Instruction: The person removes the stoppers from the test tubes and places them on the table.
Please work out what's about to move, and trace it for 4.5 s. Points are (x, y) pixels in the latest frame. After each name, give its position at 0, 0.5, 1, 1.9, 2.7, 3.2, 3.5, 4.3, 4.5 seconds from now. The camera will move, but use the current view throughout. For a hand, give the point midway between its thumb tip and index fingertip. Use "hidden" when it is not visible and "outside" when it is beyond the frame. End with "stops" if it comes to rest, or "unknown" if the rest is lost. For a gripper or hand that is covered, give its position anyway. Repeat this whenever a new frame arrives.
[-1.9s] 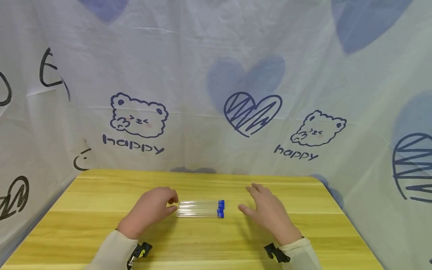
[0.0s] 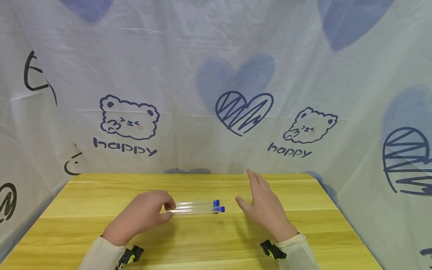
clear test tube: (195, 211) (191, 189) (191, 186) (195, 187) (194, 186) (192, 186) (194, 188) stops
blue stopper: (221, 209) (219, 183) (220, 182) (225, 186) (224, 185) (222, 188) stops
left hand: (174, 209) (168, 192) (166, 188) (167, 185) (169, 185) (167, 183) (169, 188) (170, 192) (170, 193)
right hand: (239, 181) (220, 187) (218, 182) (222, 185) (221, 184) (218, 187) stops

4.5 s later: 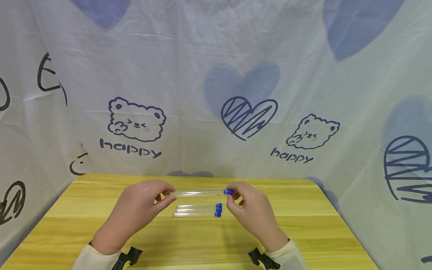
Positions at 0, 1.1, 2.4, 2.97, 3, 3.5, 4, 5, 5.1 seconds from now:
clear test tube: (200, 194) (199, 193) (200, 192) (200, 192) (200, 192) (199, 189) (199, 189) (193, 186) (193, 186)
left hand: (176, 194) (176, 190) (175, 191) (176, 191) (176, 191) (175, 185) (174, 185) (168, 178) (168, 178)

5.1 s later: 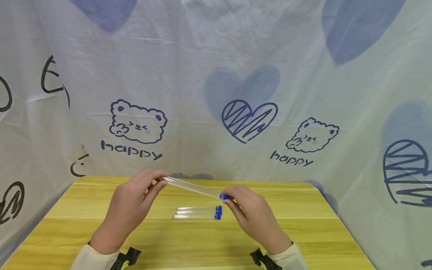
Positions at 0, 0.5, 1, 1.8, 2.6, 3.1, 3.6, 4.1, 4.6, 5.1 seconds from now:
clear test tube: (193, 187) (200, 186) (200, 187) (199, 186) (196, 183) (197, 193) (196, 200) (197, 204) stops
blue stopper: (225, 197) (233, 189) (233, 190) (234, 191) (236, 189) (232, 191) (230, 191) stops
left hand: (169, 179) (173, 184) (173, 184) (172, 183) (171, 183) (177, 189) (179, 192) (179, 199) stops
right hand: (221, 194) (228, 189) (229, 190) (230, 189) (231, 189) (228, 190) (226, 189) stops

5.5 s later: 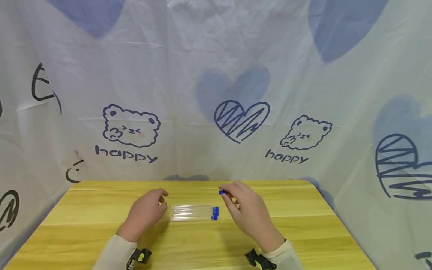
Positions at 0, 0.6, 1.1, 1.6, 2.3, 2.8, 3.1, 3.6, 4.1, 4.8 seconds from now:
blue stopper: (223, 193) (228, 190) (226, 198) (235, 210) (244, 223) hidden hidden hidden hidden hidden
left hand: (167, 196) (162, 197) (163, 202) (165, 204) (163, 202) (164, 200) (164, 201) (176, 211) (178, 215) (180, 217)
right hand: (219, 190) (223, 187) (221, 197) (237, 210) (236, 203) (225, 200) (224, 202) (224, 206) stops

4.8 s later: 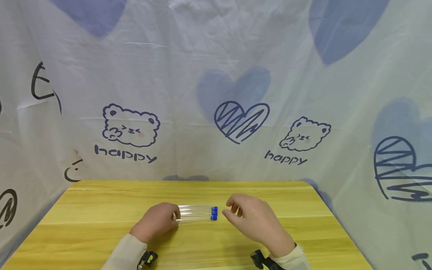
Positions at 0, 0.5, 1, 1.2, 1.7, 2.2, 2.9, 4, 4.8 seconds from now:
clear test tube: (192, 220) (197, 234) (191, 208) (192, 202) (195, 198) (192, 199) (193, 196) stops
blue stopper: (214, 218) (219, 232) (217, 204) (218, 198) (222, 196) (222, 200) (223, 196) (226, 194) (225, 199)
left hand: (179, 217) (180, 228) (171, 209) (170, 206) (171, 199) (167, 199) (166, 193) stops
right hand: (223, 208) (222, 208) (220, 204) (220, 200) (216, 194) (216, 198) (218, 195) (220, 189) (223, 197)

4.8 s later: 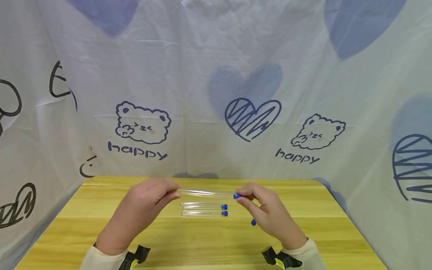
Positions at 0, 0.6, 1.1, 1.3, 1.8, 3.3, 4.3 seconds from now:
clear test tube: (207, 194) (197, 193) (202, 191) (201, 192) (201, 192) (204, 191) (205, 187)
blue stopper: (238, 197) (227, 198) (232, 194) (232, 194) (231, 196) (233, 193) (237, 188)
right hand: (234, 195) (223, 197) (228, 192) (228, 193) (229, 194) (229, 192) (231, 186)

